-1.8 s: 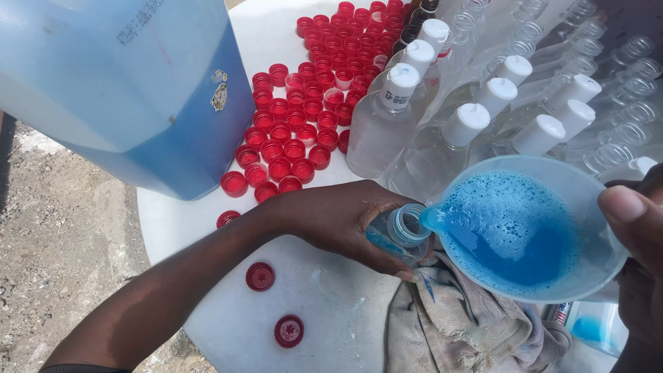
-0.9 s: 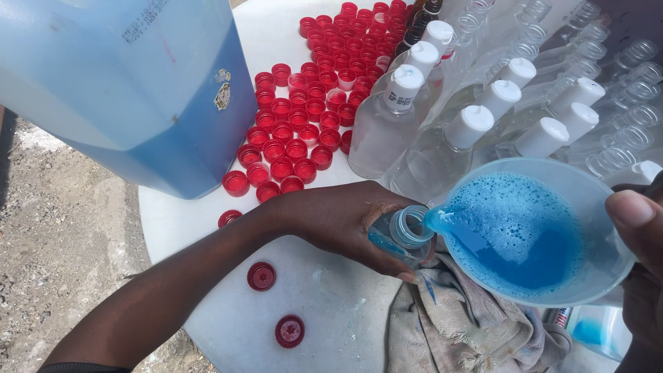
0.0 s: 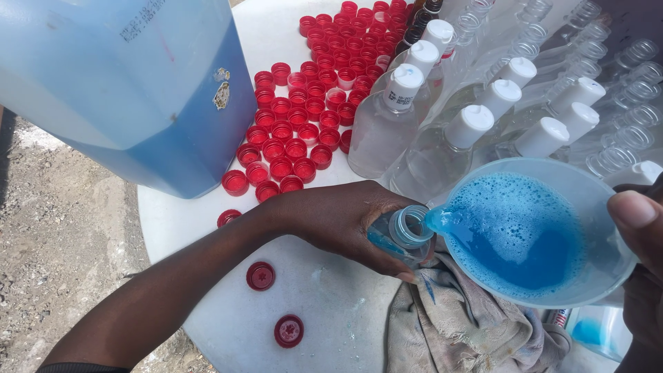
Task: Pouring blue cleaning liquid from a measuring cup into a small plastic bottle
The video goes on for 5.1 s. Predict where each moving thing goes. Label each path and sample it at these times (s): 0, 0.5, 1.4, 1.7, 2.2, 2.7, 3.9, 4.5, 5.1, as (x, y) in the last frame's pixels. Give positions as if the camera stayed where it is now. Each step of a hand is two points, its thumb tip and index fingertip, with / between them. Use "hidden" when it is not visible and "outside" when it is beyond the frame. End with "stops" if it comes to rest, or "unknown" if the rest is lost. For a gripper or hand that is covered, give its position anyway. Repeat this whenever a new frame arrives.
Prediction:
right hand: (618, 198)/(629, 234) (618, 196)/(621, 233) (618, 196)/(611, 221) (621, 194)/(601, 225) (632, 204)/(615, 209) (627, 194)/(613, 226) (621, 193)/(619, 234) (620, 190)/(625, 244) (619, 196)/(624, 242)

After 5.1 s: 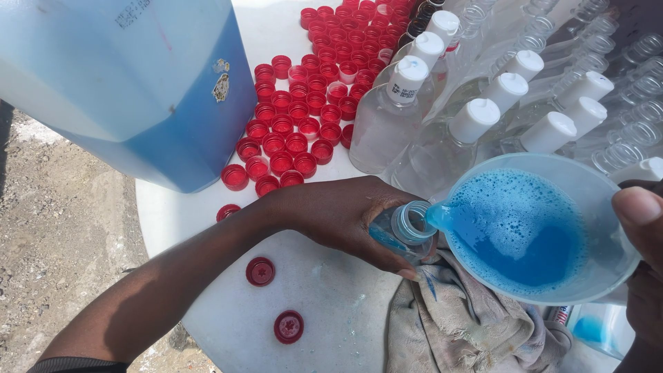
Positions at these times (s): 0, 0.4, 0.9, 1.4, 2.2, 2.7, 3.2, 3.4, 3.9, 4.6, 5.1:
right hand: (627, 193)/(631, 240) (629, 223)/(623, 188) (624, 220)/(619, 189) (627, 211)/(615, 189) (622, 194)/(616, 229) (623, 199)/(605, 213) (621, 196)/(613, 223) (620, 197)/(607, 225) (627, 218)/(616, 188) (628, 192)/(617, 226) (632, 198)/(610, 210)

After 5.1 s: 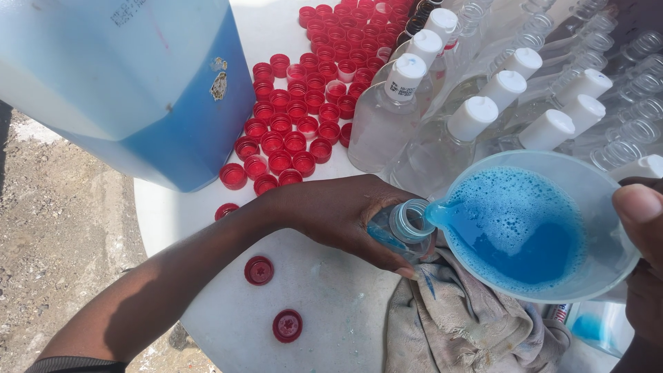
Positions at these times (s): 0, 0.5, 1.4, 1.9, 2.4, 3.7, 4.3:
right hand: (631, 196)/(609, 208) (622, 190)/(608, 217) (621, 189)/(611, 226) (623, 198)/(606, 205) (620, 192)/(608, 224) (620, 194)/outside (619, 194)/(654, 242)

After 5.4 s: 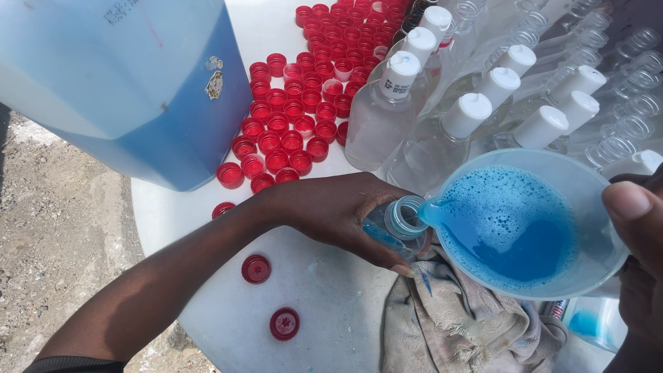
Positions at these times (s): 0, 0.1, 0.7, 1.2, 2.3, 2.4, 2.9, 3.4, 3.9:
right hand: (611, 190)/(637, 233) (611, 186)/(631, 241) (614, 193)/(647, 232) (611, 193)/(652, 232) (611, 187)/(629, 237) (609, 186)/(641, 243) (613, 189)/(625, 239) (612, 192)/(648, 236) (610, 189)/(658, 231)

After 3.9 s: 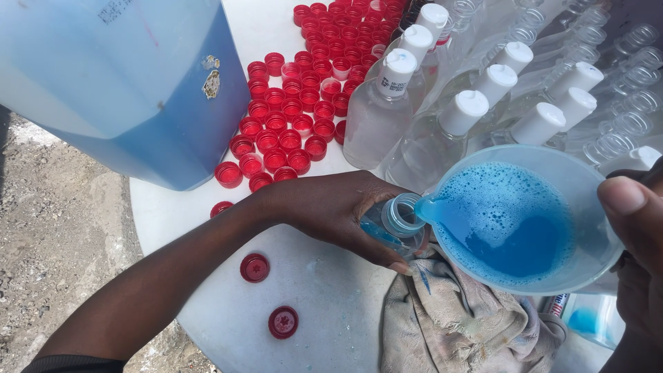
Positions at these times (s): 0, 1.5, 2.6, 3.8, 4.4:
right hand: (608, 185)/(656, 227) (607, 183)/(636, 240) (604, 183)/(634, 237) (607, 183)/(630, 235) (604, 184)/(618, 236)

